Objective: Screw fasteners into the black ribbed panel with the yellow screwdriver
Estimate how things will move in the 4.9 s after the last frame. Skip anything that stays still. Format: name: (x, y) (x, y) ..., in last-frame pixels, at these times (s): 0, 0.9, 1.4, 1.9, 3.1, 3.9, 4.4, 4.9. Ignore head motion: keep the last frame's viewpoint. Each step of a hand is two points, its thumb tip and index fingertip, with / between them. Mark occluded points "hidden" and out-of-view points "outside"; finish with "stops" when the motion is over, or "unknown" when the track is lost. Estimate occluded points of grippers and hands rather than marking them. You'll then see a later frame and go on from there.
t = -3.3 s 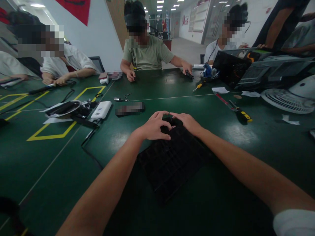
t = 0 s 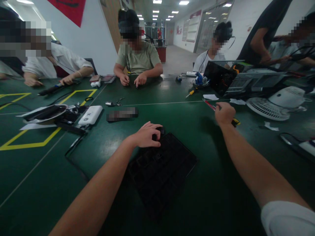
black ribbed panel: (162, 171) (162, 171) (156, 174) (153, 148) (142, 166) (146, 147) (149, 147) (150, 148)
black plastic stand arm: (157, 134) (149, 129) (145, 126) (141, 128) hidden (139, 133) (147, 141) (149, 144)
left hand: (160, 145)/(156, 142) (148, 135)/(148, 124) (146, 129)/(146, 124) (143, 120)/(135, 126) unknown
right hand: (216, 106)/(214, 103) (163, 122)/(163, 122) (165, 141)/(164, 140) (166, 130)/(167, 129) (170, 173)/(162, 170) (162, 156)/(160, 138) (160, 161)/(160, 138) (160, 160)/(161, 137)

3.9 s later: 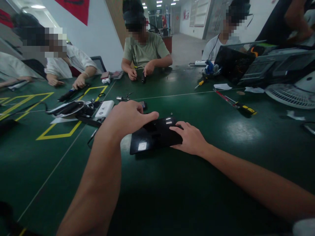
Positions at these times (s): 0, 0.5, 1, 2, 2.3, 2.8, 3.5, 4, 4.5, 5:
black plastic stand arm: (149, 123) (156, 130) (159, 133) (155, 130) (158, 133) (167, 135) (161, 130) (160, 132) (159, 129) (161, 129)
left hand: (156, 117)/(143, 118) (163, 126)/(151, 127) (169, 131)/(154, 134) (153, 136)/(154, 130) (149, 137)/(160, 136) (159, 139)/(171, 137) (157, 131)/(167, 123) (157, 134)/(166, 126) (156, 131)/(164, 122) (158, 133)/(164, 120)
right hand: (171, 146)/(169, 129) (170, 150)/(169, 129) (170, 149)/(169, 128) (169, 149)/(168, 128) (169, 148)/(169, 128) (169, 146)/(167, 132) (168, 147)/(166, 132) (168, 147)/(166, 133) (167, 147)/(166, 133) (173, 134)/(173, 125)

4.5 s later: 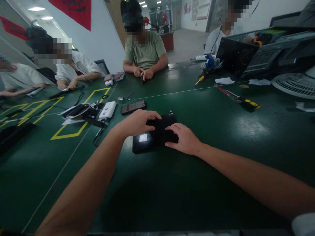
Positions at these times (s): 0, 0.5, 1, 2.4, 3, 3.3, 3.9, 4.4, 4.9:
black ribbed panel: (157, 135) (158, 135) (158, 132) (164, 127) (166, 125) (165, 116) (168, 121) stops
black plastic stand arm: (157, 127) (160, 126) (152, 127) (157, 116) (161, 114) hidden hidden hidden hidden
left hand: (154, 128)/(162, 120) (156, 130)/(162, 118) (160, 138)/(160, 117) (162, 135)/(163, 121) (162, 128)/(166, 119) (167, 111)/(168, 108) (167, 110)/(164, 112) (167, 109)/(169, 110) (145, 110)/(139, 103)
right hand: (166, 144)/(164, 130) (171, 131)/(171, 122) (170, 110)/(170, 110) (178, 114)/(178, 117) (181, 113)/(181, 116) (189, 109)/(185, 112) (189, 108)/(189, 109) (189, 107)/(188, 108) (188, 109)/(187, 108)

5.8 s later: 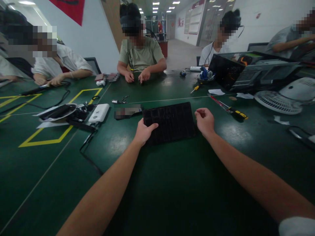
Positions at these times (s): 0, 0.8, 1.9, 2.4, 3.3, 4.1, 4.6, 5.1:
small silver screw: hidden (170, 117) (168, 118) (168, 118) (168, 118) (166, 113) stops
yellow and black screwdriver: (233, 110) (233, 110) (233, 110) (233, 110) (221, 113) (204, 97) (187, 110) (185, 109)
left hand: (158, 125)/(153, 119) (158, 124)/(154, 119) (157, 125)/(154, 120) (157, 126)/(153, 121) (156, 124)/(153, 119) (155, 119)/(152, 115) stops
right hand: (196, 112)/(197, 111) (169, 118)/(169, 116) (179, 110)/(179, 110) (217, 114)/(226, 108) (221, 113)/(220, 115) (206, 102)/(208, 98) (194, 111)/(190, 110) (192, 111)/(187, 110)

